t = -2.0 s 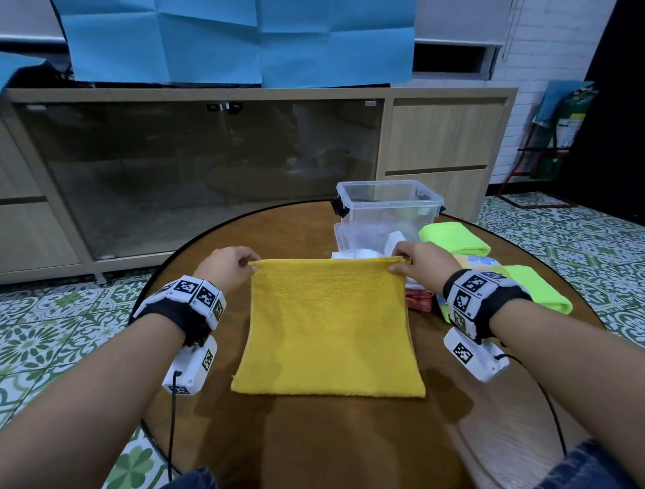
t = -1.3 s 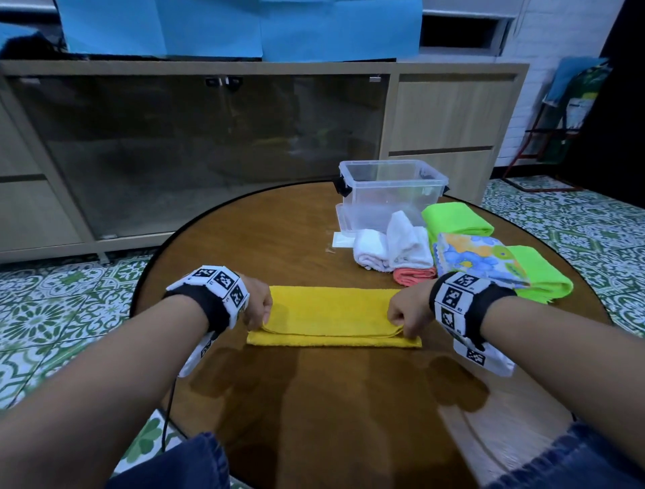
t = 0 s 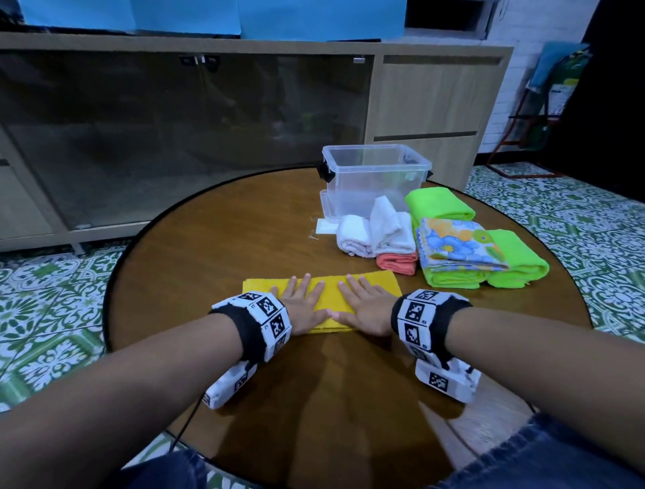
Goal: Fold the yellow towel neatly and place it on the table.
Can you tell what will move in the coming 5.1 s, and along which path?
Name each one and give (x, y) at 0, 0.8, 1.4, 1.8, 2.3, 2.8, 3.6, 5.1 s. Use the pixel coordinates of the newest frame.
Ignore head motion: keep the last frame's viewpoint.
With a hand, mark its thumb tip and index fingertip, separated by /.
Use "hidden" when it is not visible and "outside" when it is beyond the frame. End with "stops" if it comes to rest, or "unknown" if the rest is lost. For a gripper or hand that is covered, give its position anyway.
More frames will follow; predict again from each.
yellow towel: (324, 299) (306, 301) (320, 302) (320, 303) (310, 293) (316, 308) (350, 300) (337, 304)
left hand: (330, 311)/(321, 282) (290, 306)/(273, 277) (282, 310)/(265, 282) (270, 301)/(242, 281) (273, 278)/(266, 266) (297, 272)/(281, 241) (333, 311)/(317, 280) (292, 305)/(330, 289)
right hand: (331, 315)/(340, 283) (301, 309)/(309, 281) (357, 306)/(368, 279) (364, 294)/(363, 267) (288, 320)/(290, 287) (321, 297)/(322, 283) (376, 297)/(395, 284) (345, 282)/(365, 287)

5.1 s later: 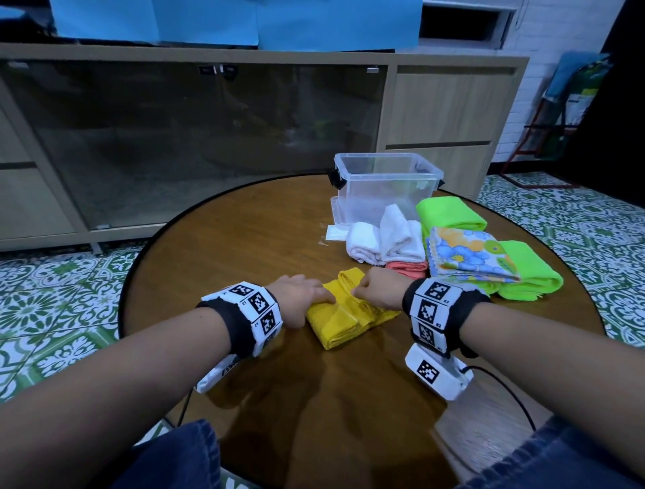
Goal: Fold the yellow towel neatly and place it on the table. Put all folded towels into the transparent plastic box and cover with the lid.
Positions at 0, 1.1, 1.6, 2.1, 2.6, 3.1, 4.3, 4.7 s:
yellow towel: (345, 311) (353, 311) (341, 317) (336, 295) (353, 263) (385, 206) (403, 226) (403, 223)
left hand: (301, 311)/(338, 295) (340, 281)/(339, 280) (330, 293)/(320, 294) (327, 254)/(320, 254) (329, 243)/(324, 233) (328, 233)/(335, 225) (359, 208)/(358, 207) (363, 171)/(354, 184)
right hand: (354, 289)/(374, 295) (367, 302)/(363, 299) (349, 291)/(357, 300) (344, 287)/(347, 295) (354, 257)/(357, 258) (400, 197)/(389, 191) (392, 244)/(399, 221) (387, 253)/(404, 231)

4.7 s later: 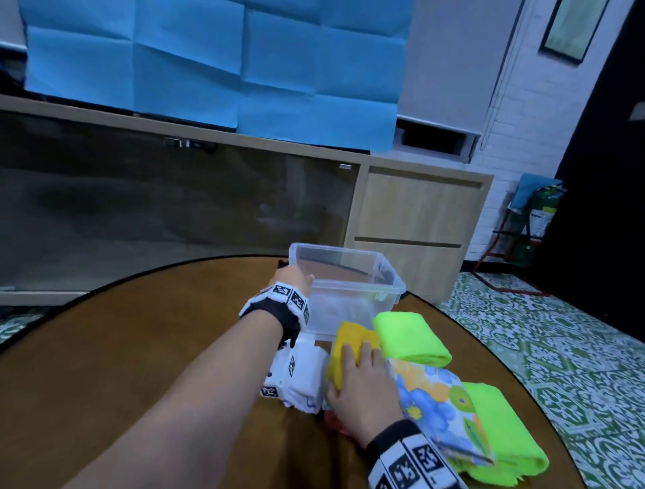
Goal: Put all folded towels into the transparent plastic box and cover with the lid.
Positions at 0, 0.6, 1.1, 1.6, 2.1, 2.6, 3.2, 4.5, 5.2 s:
transparent plastic box: (345, 289) (312, 289) (239, 291) (174, 373) (191, 392) (219, 386) (222, 395) (214, 423) (198, 392)
floral patterned towel: (435, 406) (435, 406) (435, 406) (435, 406) (435, 406) (435, 406) (435, 406) (249, 314) (254, 373)
left hand: (312, 274)/(301, 286) (259, 288)/(250, 284) (155, 267)/(148, 295) (65, 347)/(49, 380) (111, 319)/(80, 339) (133, 332)/(137, 296) (160, 330)/(141, 300) (230, 291)/(230, 285) (165, 325)/(181, 282)
right hand: (322, 392)/(350, 358) (335, 404)/(352, 353) (337, 396)/(352, 351) (351, 401)/(357, 363) (345, 368)/(351, 352) (346, 379)/(347, 358) (467, 396)/(476, 412) (274, 280)/(284, 265) (282, 335)/(262, 331)

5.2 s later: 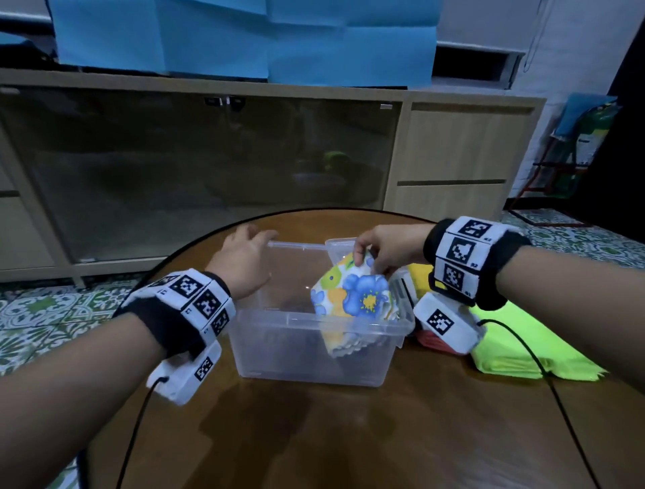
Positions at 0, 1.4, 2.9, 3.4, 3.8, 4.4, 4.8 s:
yellow towel: (421, 279) (421, 279) (421, 279) (432, 280) (451, 255) (361, 306) (365, 353)
transparent plastic box: (312, 321) (365, 361) (326, 346) (326, 345) (332, 341) (336, 348) (331, 350)
floral patterned towel: (355, 303) (340, 366) (297, 374) stops
left hand: (269, 269)/(272, 231) (287, 300)/(257, 263) (258, 291)/(245, 255) (253, 293)/(245, 256) (257, 295)/(247, 254) (252, 309)/(256, 275) (252, 305)/(247, 260)
right hand: (375, 270)/(360, 266) (355, 333)/(340, 329) (441, 216)/(443, 224) (424, 271)/(448, 270) (449, 246)/(462, 245) (363, 274)/(364, 276) (352, 312)/(353, 306)

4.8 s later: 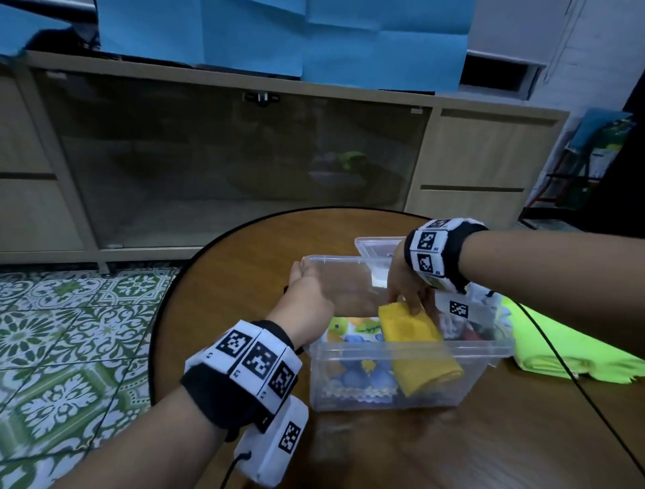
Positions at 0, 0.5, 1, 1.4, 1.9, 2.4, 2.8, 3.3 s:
yellow towel: (416, 347) (423, 368) (428, 367) (427, 372) (449, 374) stops
white towel: (524, 309) (524, 309) (524, 309) (524, 309) (524, 309) (481, 291) (482, 289) (507, 278)
left hand: (315, 295)/(307, 253) (315, 297)/(306, 255) (313, 296)/(303, 255) (326, 297)/(319, 265) (314, 304)/(315, 265) (319, 297)/(325, 261) stops
right hand: (406, 307)/(401, 302) (392, 309)/(381, 292) (415, 314)/(418, 308) (414, 340)/(427, 321) (482, 228)/(475, 232) (467, 288)/(481, 293) (466, 294)/(483, 287) (499, 271)/(503, 244)

